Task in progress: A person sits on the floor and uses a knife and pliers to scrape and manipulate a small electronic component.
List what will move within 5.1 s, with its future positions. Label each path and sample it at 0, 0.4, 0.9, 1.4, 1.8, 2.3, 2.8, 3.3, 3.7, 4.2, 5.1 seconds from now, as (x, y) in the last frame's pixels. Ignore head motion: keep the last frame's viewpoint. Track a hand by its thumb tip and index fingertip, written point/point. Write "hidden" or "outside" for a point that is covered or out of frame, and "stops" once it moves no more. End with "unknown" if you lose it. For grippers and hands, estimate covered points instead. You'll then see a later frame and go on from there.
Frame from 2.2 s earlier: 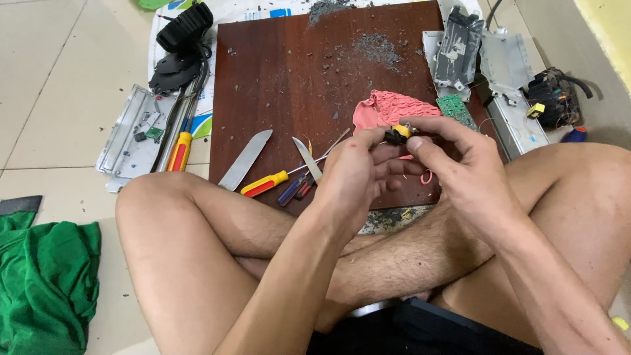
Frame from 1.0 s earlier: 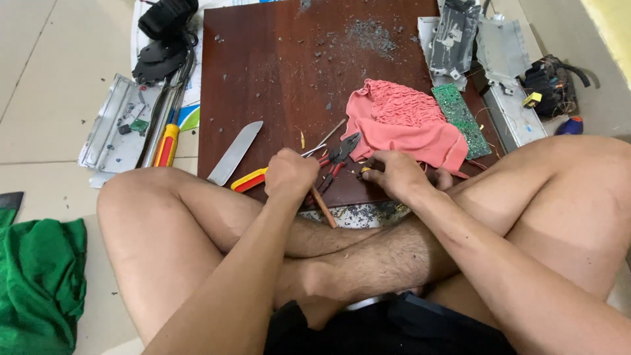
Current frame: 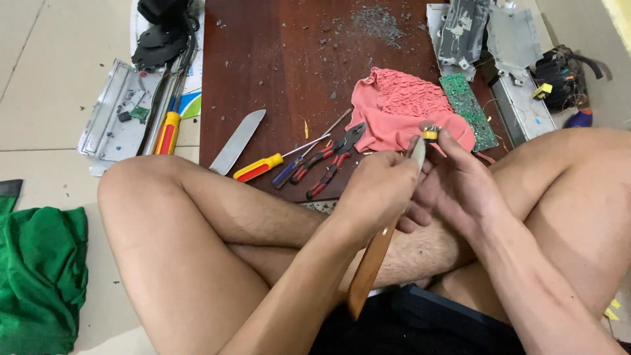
small yellow and black transformer: (430, 133) (428, 135) (423, 141) (421, 149) (425, 144) (423, 148) (425, 146) (425, 148) (422, 152) stops
knife with wooden handle: (386, 227) (396, 205) (395, 206) (386, 205) (393, 207) (397, 208) (400, 212) (379, 201) (384, 204) (382, 205) (373, 192)
left hand: (415, 172)/(421, 173) (413, 168)/(421, 184) (412, 170)/(416, 183) (403, 160)/(409, 171) (415, 169)/(420, 185) (423, 173)/(418, 187) (418, 163)/(421, 179) (410, 154)/(410, 179) (411, 167)/(414, 182) (409, 168)/(412, 183) (403, 153)/(398, 159)
right hand: (446, 133)/(427, 136) (442, 134)/(432, 131) (438, 138)/(419, 127) (438, 140)/(422, 133) (438, 139)/(420, 133) (436, 142)/(417, 138) (433, 143)/(417, 139) (439, 145)/(424, 138) (436, 145)/(420, 139) (437, 144)/(417, 138) (432, 146)/(405, 147)

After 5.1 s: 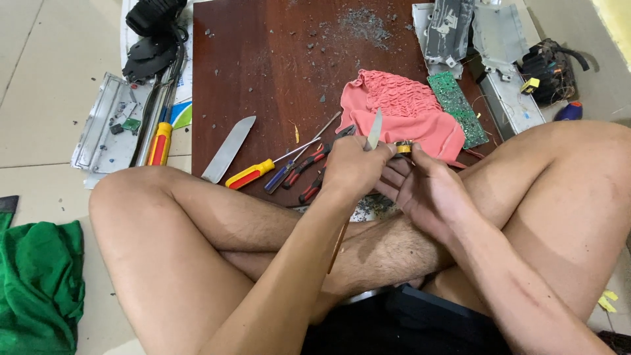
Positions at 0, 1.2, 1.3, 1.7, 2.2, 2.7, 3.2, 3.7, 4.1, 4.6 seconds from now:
small yellow and black transformer: (403, 149) (402, 147) (400, 151) (396, 153) (389, 148) (376, 151) (364, 150) (386, 156) (356, 190) (356, 190)
knife with wooden handle: (353, 192) (355, 188) (355, 188) (356, 200) (340, 201) (334, 196) (353, 216) (336, 213) (335, 212) (315, 215)
left hand: (387, 152)/(383, 157) (391, 152)/(387, 162) (388, 151)/(387, 161) (384, 151)/(387, 165) (389, 164)/(379, 152) (383, 162)/(383, 161) (355, 151)/(362, 159) (370, 172)/(369, 162) (363, 149)/(364, 152) (332, 152)/(330, 163)
right hand: (415, 144)/(391, 145) (421, 131)/(396, 147) (412, 136)/(398, 149) (407, 134)/(396, 150) (401, 141)/(403, 150) (387, 150)/(385, 156) (397, 147)/(386, 155) (402, 144)/(395, 150) (414, 128)/(405, 140) (480, 87)/(459, 92)

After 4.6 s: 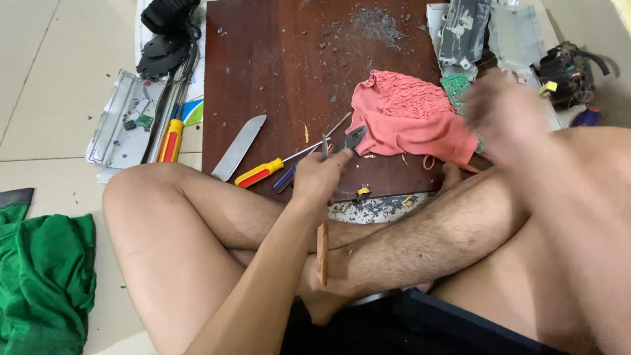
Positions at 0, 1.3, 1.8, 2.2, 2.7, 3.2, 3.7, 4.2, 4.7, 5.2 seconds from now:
small yellow and black transformer: (364, 191) (447, 139) (458, 143) (451, 150) (457, 152) (457, 157) (450, 163) (444, 160) (444, 160) (443, 152)
knife with wooden handle: (323, 215) (397, 226) (400, 230) (403, 229) (399, 223) (397, 224) (389, 221) (389, 219) (388, 219) (389, 232)
left hand: (343, 152)/(340, 164) (436, 160)/(442, 172) (444, 166)/(448, 185) (447, 170)/(449, 181) (444, 167)/(446, 176) (445, 164)/(447, 181) (439, 180)/(434, 190) (433, 182)/(427, 206) (430, 173)/(416, 185) (441, 162)/(442, 183)
right hand: (494, 89)/(472, 95) (456, 137)/(430, 130) (478, 132)/(442, 152) (468, 148)/(435, 151) (468, 141)/(435, 152) (469, 137)/(438, 152) (453, 143)/(435, 159) (453, 141)/(434, 159) (447, 142)/(427, 156) (464, 132)/(431, 153)

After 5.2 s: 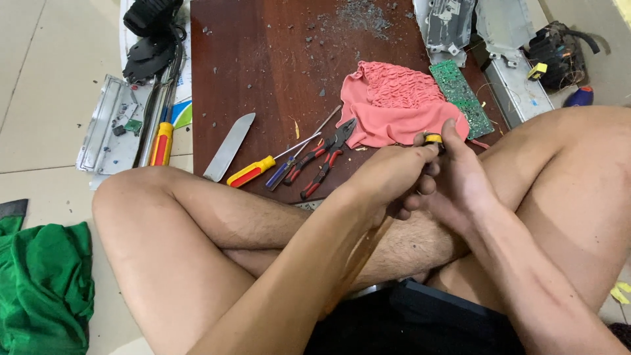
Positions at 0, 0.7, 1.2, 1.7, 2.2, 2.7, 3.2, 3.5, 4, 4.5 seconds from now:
knife with wooden handle: (383, 225) (386, 227) (388, 229) (384, 221) (383, 220) (382, 221) (384, 220) (381, 220) (375, 220) (368, 220)
left hand: (432, 151)/(434, 172) (431, 153)/(431, 168) (426, 153)/(431, 168) (422, 167)/(425, 185) (418, 164)/(421, 172) (422, 166)/(427, 174) (422, 165)/(429, 173) (423, 166)/(426, 173) (424, 162)/(421, 167) (421, 162)/(416, 166)
right hand: (455, 120)/(423, 143) (451, 130)/(423, 147) (456, 126)/(419, 143) (439, 128)/(415, 144) (438, 132)/(419, 147) (437, 132)/(415, 146) (435, 132)/(410, 147) (433, 133)/(410, 146) (425, 130)/(407, 148) (430, 135)/(411, 151)

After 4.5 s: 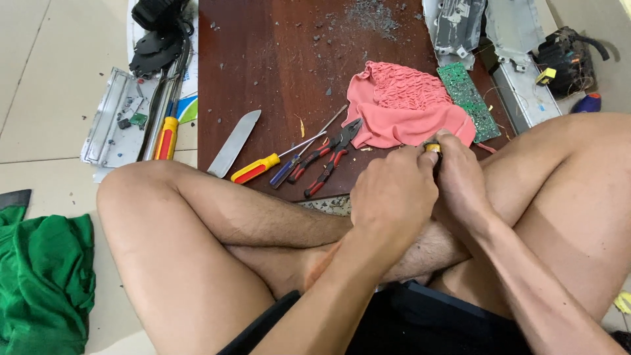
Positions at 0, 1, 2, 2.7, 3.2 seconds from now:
small yellow and black transformer: (432, 149) (405, 148) (396, 152) (418, 139) (418, 138)
knife with wooden handle: (372, 219) (359, 193) (355, 194) (353, 207) (362, 207)
left hand: (427, 162)/(421, 166) (406, 160)/(405, 147) (400, 166)/(405, 148) (403, 133)/(394, 163) (415, 159)/(408, 178)
right hand: (435, 136)/(415, 151) (415, 142)/(418, 147) (409, 148)/(405, 148) (427, 149)/(414, 133) (429, 148)/(418, 132)

